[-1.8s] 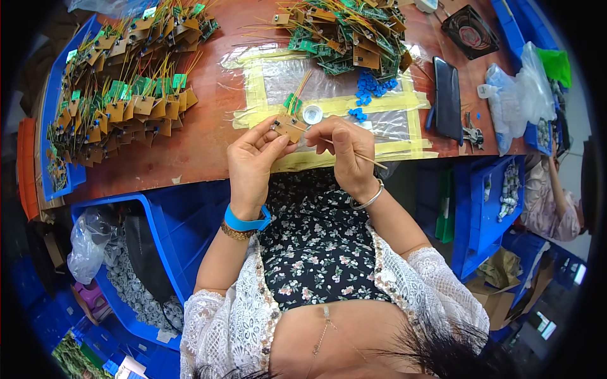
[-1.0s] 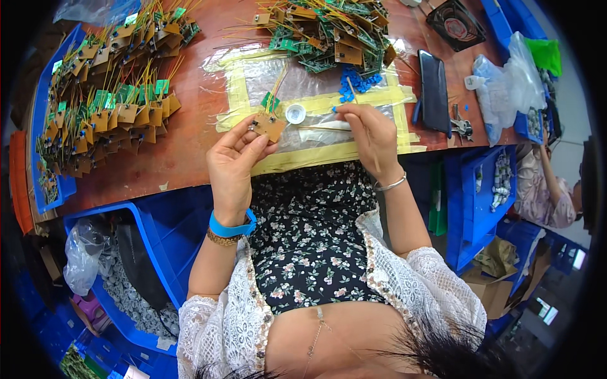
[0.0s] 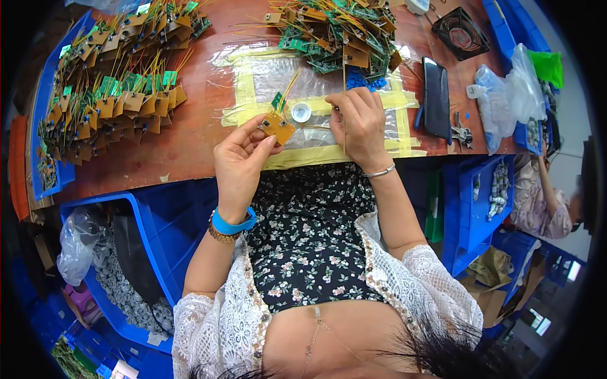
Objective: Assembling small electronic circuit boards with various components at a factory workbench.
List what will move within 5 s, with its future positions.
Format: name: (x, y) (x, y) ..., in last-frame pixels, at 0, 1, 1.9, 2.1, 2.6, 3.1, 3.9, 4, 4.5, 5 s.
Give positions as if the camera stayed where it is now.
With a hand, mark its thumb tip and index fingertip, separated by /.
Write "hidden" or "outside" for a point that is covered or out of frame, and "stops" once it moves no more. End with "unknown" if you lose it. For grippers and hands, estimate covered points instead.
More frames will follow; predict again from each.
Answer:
thin wooden stick: (344, 109) (348, 114) (289, 146) (297, 144) (300, 143) (298, 148) (351, 128) (349, 132) (350, 133) (333, 141)
brown and green wired circuit board: (277, 127) (269, 127) (267, 127) (266, 130) (271, 133) (272, 132) (186, 98) (176, 95) stops
small blue button cap: hidden (334, 107) (280, 124) (265, 129) (270, 129) hidden hidden hidden hidden hidden
left hand: (274, 137)/(270, 115) (264, 137)/(262, 114) (266, 136)/(265, 114) (268, 137)/(268, 115) (270, 138)/(273, 118) (264, 132)/(272, 122) (180, 82)/(181, 63) (261, 81)/(266, 64) (287, 60)/(292, 44) (259, 56)/(262, 42)
right hand: (339, 110)/(334, 101) (341, 111)/(339, 100) (277, 138)/(272, 130) (278, 131)/(274, 122) (282, 129)/(281, 120) (280, 134)/(277, 122) (337, 115)/(340, 106) (335, 119)/(337, 111) (334, 121)/(337, 113) (319, 129)/(324, 116)

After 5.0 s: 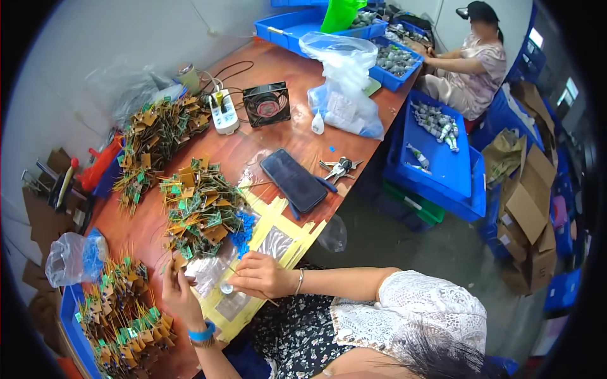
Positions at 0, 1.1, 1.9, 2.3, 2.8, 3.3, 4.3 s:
thin wooden stick: (252, 285) (238, 294) (244, 303) (254, 259) (233, 300) (230, 290) (236, 294)
brown and green wired circuit board: (177, 261) (230, 295) (228, 296) (228, 298) (226, 296) (232, 297) (234, 299)
small blue button cap: hidden hidden hidden (241, 253) (214, 305) (219, 303) (222, 304)
left hand: (182, 269)/(177, 258) (221, 304)/(211, 295) (225, 306)/(214, 295) (224, 308)/(213, 298) (226, 306)/(216, 295) (229, 306)/(219, 294) unknown
right hand: (239, 286)/(233, 279) (230, 288)/(233, 296) (237, 304)/(233, 303) (251, 259)/(241, 259) (226, 302)/(218, 302) (227, 299)/(216, 296) (229, 297)/(218, 295)

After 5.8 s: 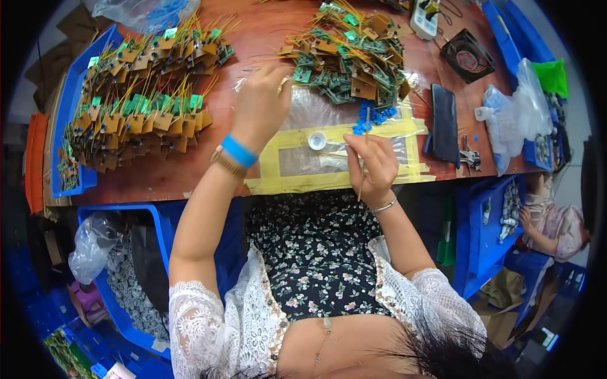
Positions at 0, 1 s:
left hand: (286, 84)/(287, 75) (208, 84)/(197, 60)

